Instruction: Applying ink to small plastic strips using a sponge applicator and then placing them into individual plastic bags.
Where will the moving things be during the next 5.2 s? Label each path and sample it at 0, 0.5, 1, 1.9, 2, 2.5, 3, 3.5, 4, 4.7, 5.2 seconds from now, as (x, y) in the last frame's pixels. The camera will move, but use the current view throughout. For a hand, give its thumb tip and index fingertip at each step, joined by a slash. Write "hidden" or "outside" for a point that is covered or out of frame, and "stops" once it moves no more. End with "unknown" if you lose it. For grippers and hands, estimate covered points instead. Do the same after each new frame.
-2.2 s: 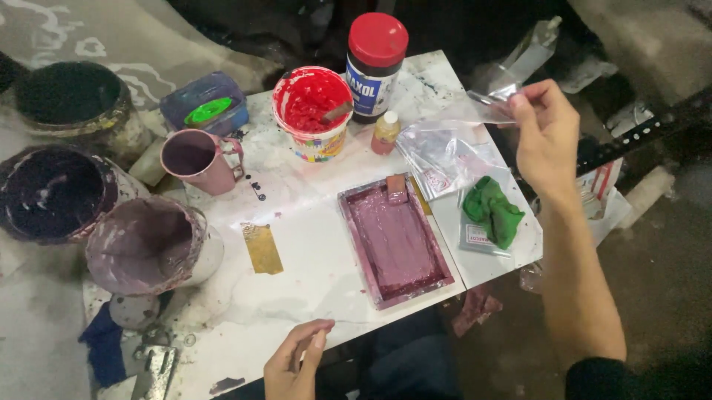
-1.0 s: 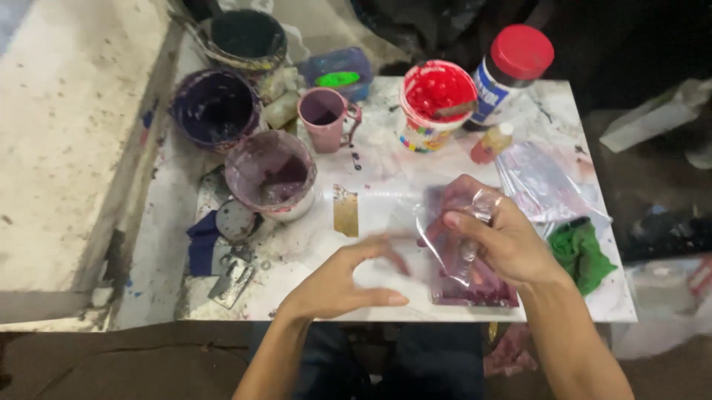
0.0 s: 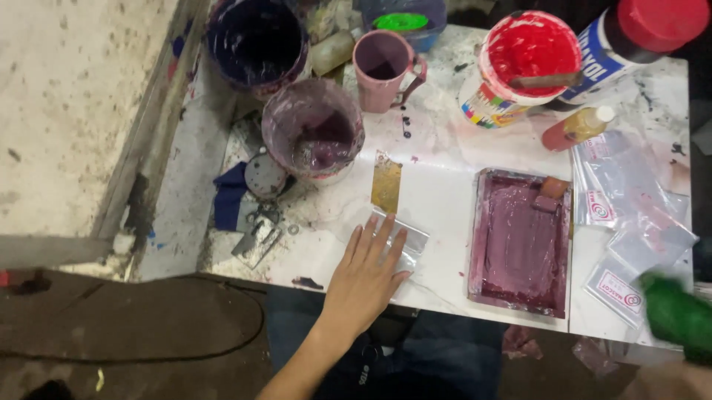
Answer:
green cloth rag: (527, 294) (411, 317) (421, 253) (392, 196) (402, 174) (402, 168) (403, 370) (384, 359) (417, 369) outside (674, 224)
clear plastic strip: (389, 258) (374, 251) (377, 246) (370, 240) (378, 232) (379, 234) (380, 254) (383, 259) (419, 259) (453, 214) (413, 242)
clear plastic strip: hidden hidden hidden hidden hidden hidden hidden (369, 306) (399, 312) (710, 236) (649, 179)
left hand: (408, 273)/(399, 230) (378, 316)/(372, 265) (375, 300)/(366, 266) (371, 301)/(368, 267) (372, 301)/(369, 267) (373, 300)/(371, 265) (396, 218)/(394, 190) (403, 218)/(398, 211) (441, 221)/(425, 199) (467, 177)/(452, 153) (440, 219)/(437, 195)

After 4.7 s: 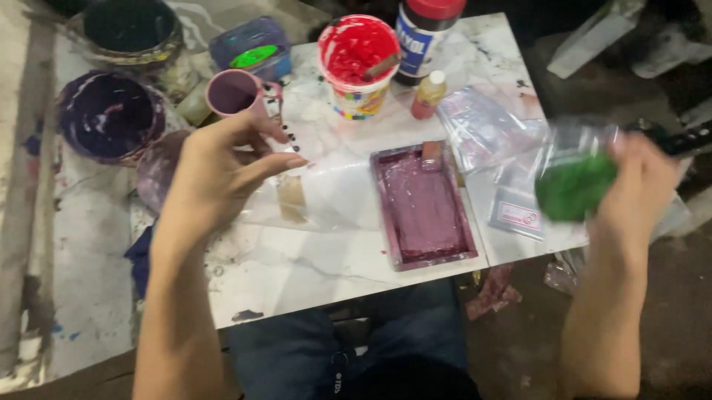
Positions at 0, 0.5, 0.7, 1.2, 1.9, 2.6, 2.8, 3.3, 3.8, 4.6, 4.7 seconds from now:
green cloth rag: (576, 187) (538, 142) (549, 151) (643, 169) (559, 184) (545, 188) stops
pink-inked printing frame with small applicator: (423, 206) (423, 206) (423, 206) (423, 206) (423, 206) (423, 206) (423, 206) (426, 207) (479, 225) (508, 212) (517, 209)
clear plastic strip: (306, 200) (271, 235) (274, 238) (283, 247) (289, 232) (273, 283) (271, 282) (294, 271) (310, 262) (292, 257) (284, 246)
clear plastic strip: (545, 144) (495, 115) (497, 112) (516, 123) stops
left hand: (303, 166)/(283, 151) (288, 208)/(281, 189) (291, 210)/(286, 193) (299, 217)/(293, 202) (325, 190)/(316, 186) (171, 267)/(171, 273) (162, 282)/(159, 292) (318, 274)/(305, 255) (347, 260)/(330, 249) (327, 245)/(326, 248) (331, 226)/(330, 228)
right hand: (611, 147)/(600, 168) (527, 102)/(547, 127) (531, 108)/(559, 120) (654, 151)/(654, 132) (533, 202)/(590, 168) (468, 238)/(472, 231) (467, 239)/(472, 230) (471, 241)/(472, 233) (518, 265)/(521, 257) (546, 261)/(548, 256) (555, 260)/(557, 256)

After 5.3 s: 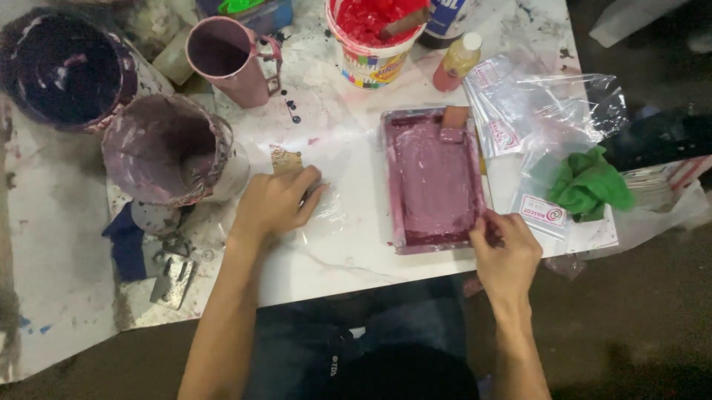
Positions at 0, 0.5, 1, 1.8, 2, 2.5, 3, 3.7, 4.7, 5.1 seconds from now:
green cloth rag: (590, 184) (585, 176) (397, 254) (364, 243) (358, 162) (337, 116) (318, 121) (363, 112) (380, 186) (495, 232)
pink-inked printing frame with small applicator: (434, 180) (439, 151) stops
clear plastic strip: (300, 206) (295, 208) (279, 223) (282, 215) (277, 217) (275, 219) (274, 220) (275, 218) (278, 219) (287, 220)
left hand: (322, 188)/(312, 183) (309, 187)/(305, 189) (295, 183)/(293, 186) (293, 185)/(289, 184) (289, 187)/(285, 189) stops
right hand: (483, 219)/(487, 214) (571, 188)/(622, 166) (378, 281)/(377, 249) (347, 263)/(329, 230) (345, 191)/(331, 160) (325, 145)/(311, 115) (311, 155)/(291, 120) (345, 144)/(333, 112) (364, 216)/(356, 179) (468, 256)/(475, 223)

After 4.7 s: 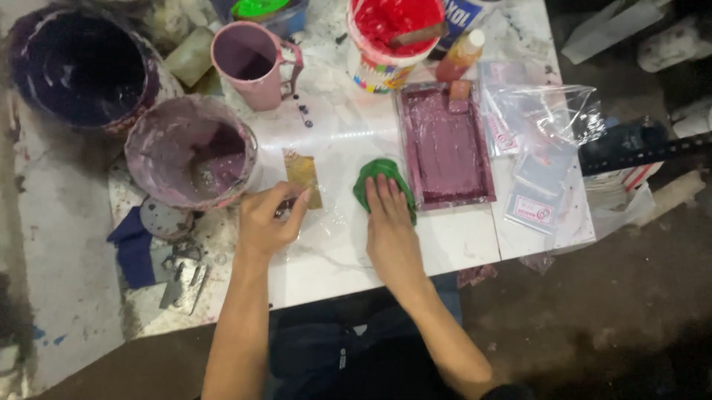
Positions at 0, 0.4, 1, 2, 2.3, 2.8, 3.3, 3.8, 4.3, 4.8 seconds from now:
green cloth rag: (384, 189) (496, 229) (399, 272) (527, 131) stops
pink-inked printing frame with small applicator: (445, 144) (445, 144) (445, 144) (449, 147) (450, 154) (532, 172) (560, 193) (535, 178) (536, 179) (561, 194)
clear plastic strip: (298, 222) (306, 222) (309, 217) (330, 206) (328, 207) (317, 201) (319, 210) (303, 229) (332, 219) (388, 166)
left hand: (309, 190)/(304, 195) (305, 191)/(301, 194) (315, 193)/(311, 196) (345, 188)/(350, 186) (349, 190)/(348, 188) (380, 165)/(380, 164) (356, 167)/(359, 158) (367, 192)/(356, 183) (412, 180)/(383, 214) (472, 99)/(452, 121)
right hand: (377, 218)/(369, 183) (473, 253)/(479, 223) (405, 296)/(391, 269) (495, 191)/(497, 191) (487, 200)/(496, 202) (555, 240)/(564, 234) (575, 261)/(581, 260) (547, 249)/(544, 245) (541, 241)/(545, 251) (575, 262)/(580, 267)

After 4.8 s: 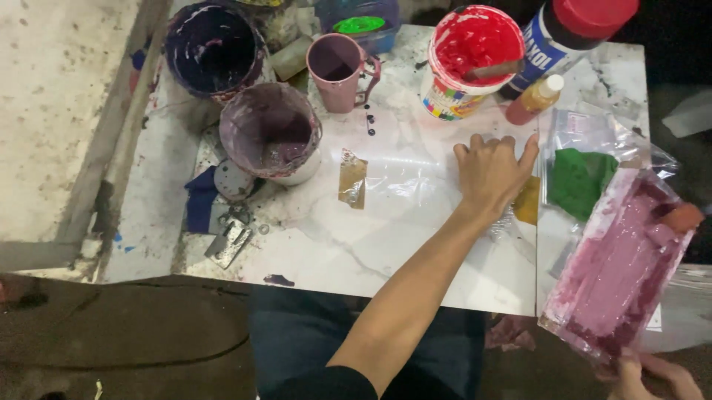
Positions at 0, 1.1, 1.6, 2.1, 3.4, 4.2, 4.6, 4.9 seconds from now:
pink-inked printing frame with small applicator: (619, 264) (623, 258) (600, 256) (545, 234) (578, 231) (366, 199) (364, 202) (363, 217)
left hand: (533, 141)/(509, 160) (510, 208)/(516, 177) (477, 221)/(483, 183) (373, 203)/(363, 169) (505, 257)/(515, 211) (310, 204)/(324, 193) (327, 221)/(319, 195) (318, 229)/(315, 206)
right hand: (621, 347)/(628, 355) (627, 335)/(624, 347) (614, 333)/(610, 342) (566, 307)/(563, 318) (591, 311)/(586, 319) (407, 253)/(410, 254) (400, 257)/(408, 258) (482, 224)/(511, 191)

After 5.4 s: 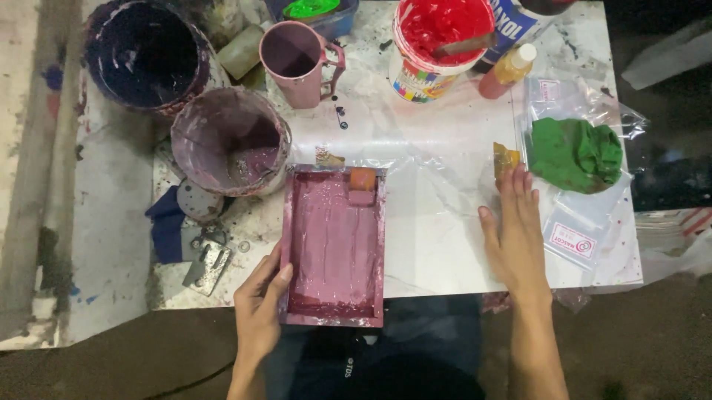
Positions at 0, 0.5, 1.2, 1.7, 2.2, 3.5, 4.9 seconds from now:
pink-inked printing frame with small applicator: (334, 246) (406, 247) (347, 186) (345, 183) (349, 189) (345, 188) (341, 187)
left hand: (290, 268)/(281, 240) (363, 268)/(357, 236) (312, 210)/(302, 192) (312, 206)/(299, 188) (312, 212)/(303, 190) (312, 217)/(299, 193) (312, 218)/(298, 194)
right hand: (486, 210)/(511, 172) (461, 263)/(461, 241) (391, 199)/(393, 176) (389, 197)/(391, 174) (392, 203)/(394, 179) (388, 200)/(389, 177) (387, 200)/(387, 179)

